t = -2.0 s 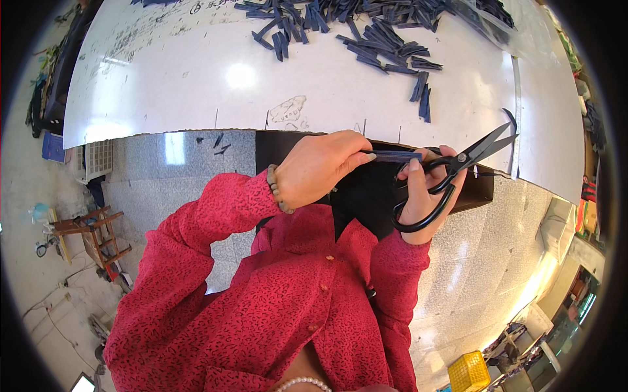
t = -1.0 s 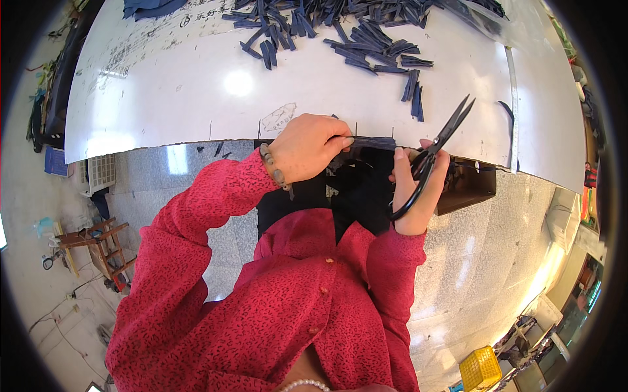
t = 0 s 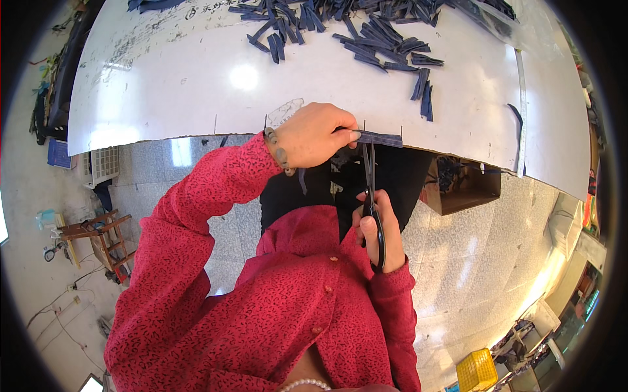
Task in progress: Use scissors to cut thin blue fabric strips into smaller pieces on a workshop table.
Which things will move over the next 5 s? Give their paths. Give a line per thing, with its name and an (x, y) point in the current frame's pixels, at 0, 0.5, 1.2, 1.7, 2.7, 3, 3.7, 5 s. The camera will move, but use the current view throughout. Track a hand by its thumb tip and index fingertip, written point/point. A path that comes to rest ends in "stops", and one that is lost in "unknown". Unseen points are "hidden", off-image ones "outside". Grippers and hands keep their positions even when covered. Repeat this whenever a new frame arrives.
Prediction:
black-handled scissors: (372, 199) (367, 182) (414, 185) (454, 168) (446, 154) (447, 155) (445, 155) (473, 162)
bunch of long blue fabric strips: (377, 139) (375, 138) (376, 134) (403, 167) (397, 162) (380, 156) (391, 163) (408, 166)
left hand: (353, 135)/(349, 141) (355, 137)/(349, 141) (369, 135)/(366, 135) (395, 170)/(395, 171) (383, 158)/(383, 156) (368, 135)/(366, 132) (384, 169)/(382, 165) (391, 173)/(396, 164)
right hand: (362, 218)/(363, 200) (345, 190)/(358, 188) (422, 199)/(396, 188) (406, 178)/(438, 154) (402, 167)/(429, 146) (403, 167)/(429, 145) (399, 170)/(425, 146) (422, 171)/(453, 148)

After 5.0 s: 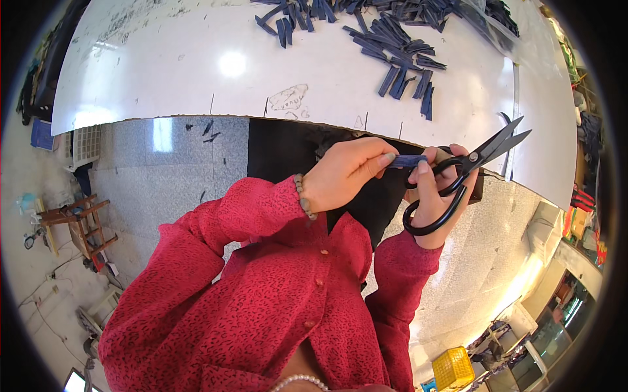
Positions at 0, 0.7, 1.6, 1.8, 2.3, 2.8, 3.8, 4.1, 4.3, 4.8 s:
black-handled scissors: (469, 163) hidden (454, 157) (452, 155) (448, 153) (439, 148) (421, 139) (421, 140) (433, 155) (376, 195)
bunch of long blue fabric strips: (406, 161) (400, 158) (388, 148) (384, 144) (384, 148) (381, 140) (378, 134) stops
left hand: (390, 166)/(395, 158) (379, 162)/(374, 155) (362, 142)/(368, 139) (360, 140)/(368, 138) (358, 157)/(367, 142) (357, 130)/(362, 132) (355, 126)/(353, 123) stops

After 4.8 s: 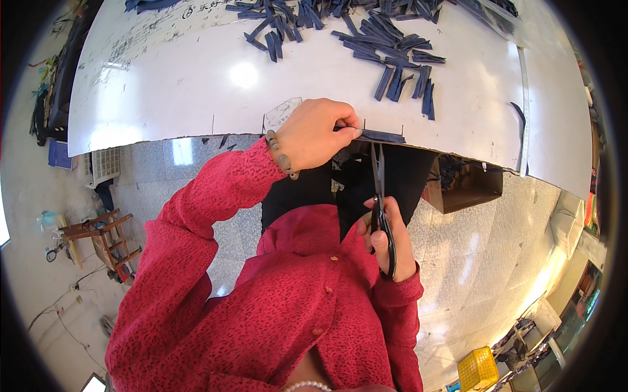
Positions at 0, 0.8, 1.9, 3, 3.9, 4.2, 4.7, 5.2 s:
black-handled scissors: (380, 203) (368, 184) (440, 182) (445, 178) (449, 187) (474, 192) (446, 173) (448, 165)
bunch of long blue fabric strips: (379, 136) (379, 138) (403, 128) (392, 179) (390, 185) (387, 166) (384, 179) (379, 166)
left hand: (355, 133)/(350, 131) (353, 133)/(352, 131) (399, 121)/(394, 116) (387, 183)/(390, 169) (371, 183)/(376, 175) (366, 172)/(366, 163) (370, 184)/(371, 177) (360, 157)/(371, 156)
right hand: (378, 235)/(373, 204) (347, 196)/(359, 188) (448, 189)/(418, 178) (401, 187)/(423, 164) (401, 192)/(432, 169) (428, 185)/(457, 171) (389, 184)/(422, 158) (392, 173)/(425, 151)

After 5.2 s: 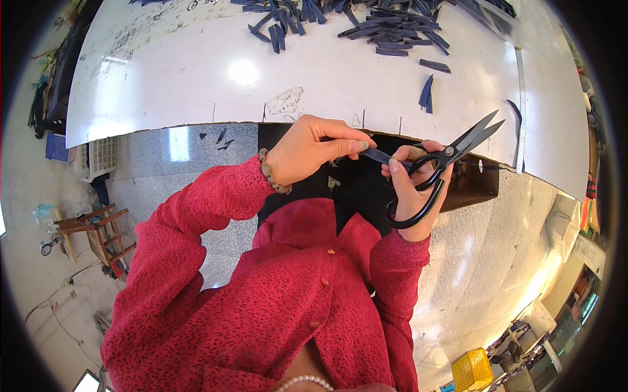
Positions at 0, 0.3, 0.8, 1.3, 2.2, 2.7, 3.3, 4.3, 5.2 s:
black-handled scissors: (446, 157) (443, 150) (438, 141) (436, 164) (378, 170) (378, 169) (364, 191) (366, 171) (433, 174)
bunch of long blue fabric strips: (378, 156) (373, 152) (374, 142) (378, 123) (373, 124) (372, 123) (375, 124) (372, 123) (372, 150)
left hand: (360, 146)/(371, 146) (357, 144)/(366, 139) (348, 139)/(355, 131) (351, 124)/(353, 121) (352, 121)/(350, 120) (350, 118)/(349, 119) (353, 119)/(353, 120) (354, 118)/(353, 122) (382, 132)/(377, 133)
right hand: (391, 163)/(424, 143) (389, 157)/(421, 137) (389, 147)/(418, 130) (399, 164)/(417, 153) (379, 174)/(361, 172) (377, 175)/(362, 172) (363, 216)/(352, 196) (347, 174)/(353, 179) (433, 196)/(410, 175)

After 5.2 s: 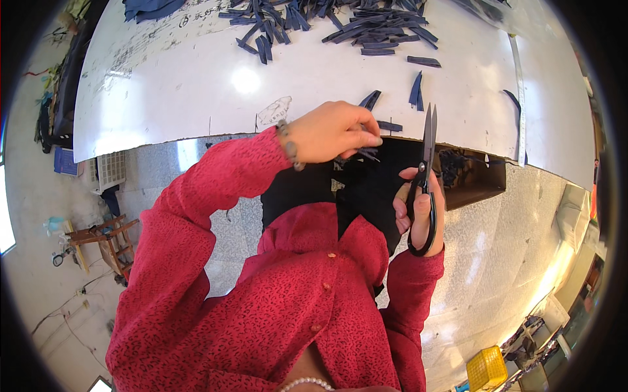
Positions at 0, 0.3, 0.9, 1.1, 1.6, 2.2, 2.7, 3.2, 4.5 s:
black-handled scissors: (426, 173) (443, 161) (428, 153) (429, 152) (438, 154) (453, 155) (370, 177) (372, 177) (360, 174)
bunch of long blue fabric strips: (365, 153) (372, 121) (381, 158) (383, 158) (375, 162) (372, 128) stops
left hand: (373, 134)/(369, 135) (373, 103)/(376, 108) (378, 153)/(375, 142) (379, 155)/(377, 144) (365, 157)/(365, 153) (347, 128)/(347, 127) stops
right hand: (424, 196)/(405, 176) (406, 173)/(419, 154) (380, 166)/(403, 146) (381, 167)/(405, 145) (388, 165)/(413, 145) (415, 149)/(437, 139) (371, 185)/(352, 181) (368, 192)/(359, 180) (350, 183)/(348, 179)

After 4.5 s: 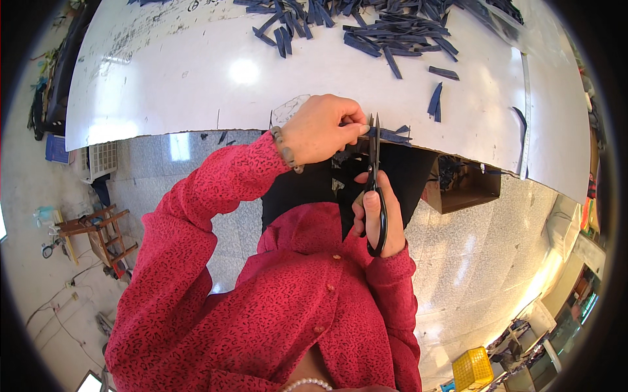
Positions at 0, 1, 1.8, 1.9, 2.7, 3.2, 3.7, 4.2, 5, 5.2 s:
black-handled scissors: (374, 178) (459, 175) (443, 173) (450, 177) (381, 188) (382, 186) (379, 201) (371, 185) (419, 175) (437, 166)
bunch of long blue fabric strips: (385, 134) (416, 124) (402, 174) (398, 171) (385, 130) (383, 132) (384, 133) (385, 134) (380, 156) (388, 164)
left hand: (362, 129)/(358, 131) (409, 118)/(410, 120) (391, 172)/(390, 173) (380, 166)/(378, 168) (360, 128)/(358, 127) (360, 127)/(355, 127) (361, 126)/(355, 129) (362, 127)/(357, 132) (373, 151)/(372, 155) (379, 162)/(378, 164)
right hand: (367, 188)/(359, 182) (436, 184)/(438, 163) (402, 180)/(424, 163) (410, 181)/(431, 165) (372, 199)/(367, 183) (394, 200)/(361, 185) (380, 221)/(362, 195) (361, 194)/(357, 188) (384, 191)/(401, 163) (389, 171)/(417, 150)

